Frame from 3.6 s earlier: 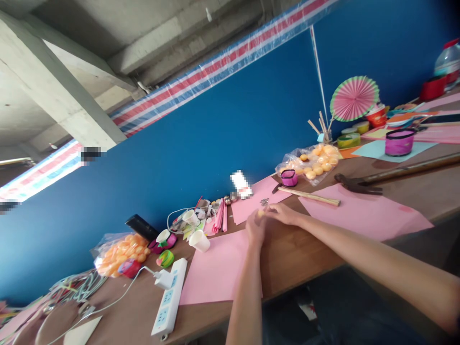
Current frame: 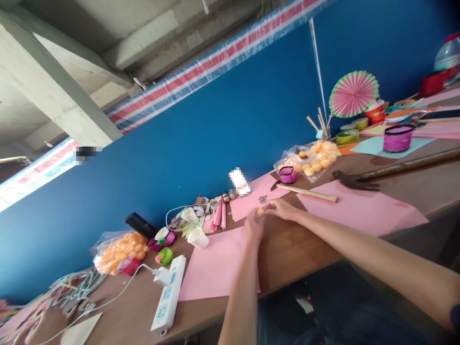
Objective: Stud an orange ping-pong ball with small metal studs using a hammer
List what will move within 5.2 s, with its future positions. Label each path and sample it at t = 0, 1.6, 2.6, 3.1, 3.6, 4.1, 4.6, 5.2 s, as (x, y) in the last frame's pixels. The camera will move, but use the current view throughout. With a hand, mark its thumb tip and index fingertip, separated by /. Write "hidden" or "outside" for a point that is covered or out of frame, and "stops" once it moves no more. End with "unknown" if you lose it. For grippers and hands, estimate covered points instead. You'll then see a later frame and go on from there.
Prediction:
orange ping-pong ball with metal studs: (260, 212) hidden (240, 205) (252, 199) (256, 203) (256, 201) (262, 203) (262, 202)
right hand: (264, 211)/(265, 211) (257, 237)/(254, 232) (264, 269)/(258, 260) (268, 198)/(265, 200) (272, 203)/(272, 206) (268, 196)/(269, 198) stops

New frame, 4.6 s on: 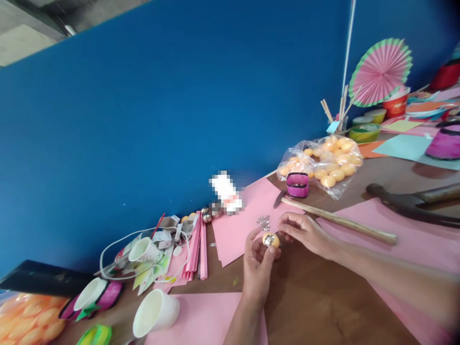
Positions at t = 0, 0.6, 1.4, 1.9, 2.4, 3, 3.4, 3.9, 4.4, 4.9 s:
right hand: (280, 226)/(281, 230) (280, 234)/(281, 235) (280, 241)/(281, 243) stops

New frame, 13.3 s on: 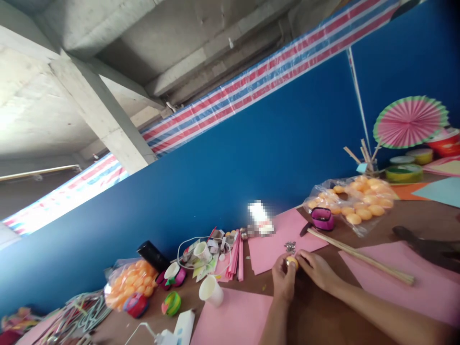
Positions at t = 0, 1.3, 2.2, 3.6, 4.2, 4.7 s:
left hand: (292, 261)/(292, 254) (289, 258)/(288, 248) (291, 261)/(290, 250) (288, 259)/(284, 248) (287, 258)/(286, 254) (286, 257)/(286, 248)
right hand: (296, 255)/(299, 264) (295, 254)/(293, 259) (295, 256)/(292, 259) (294, 258)/(290, 255) (294, 260)/(291, 255) (295, 259)/(291, 249)

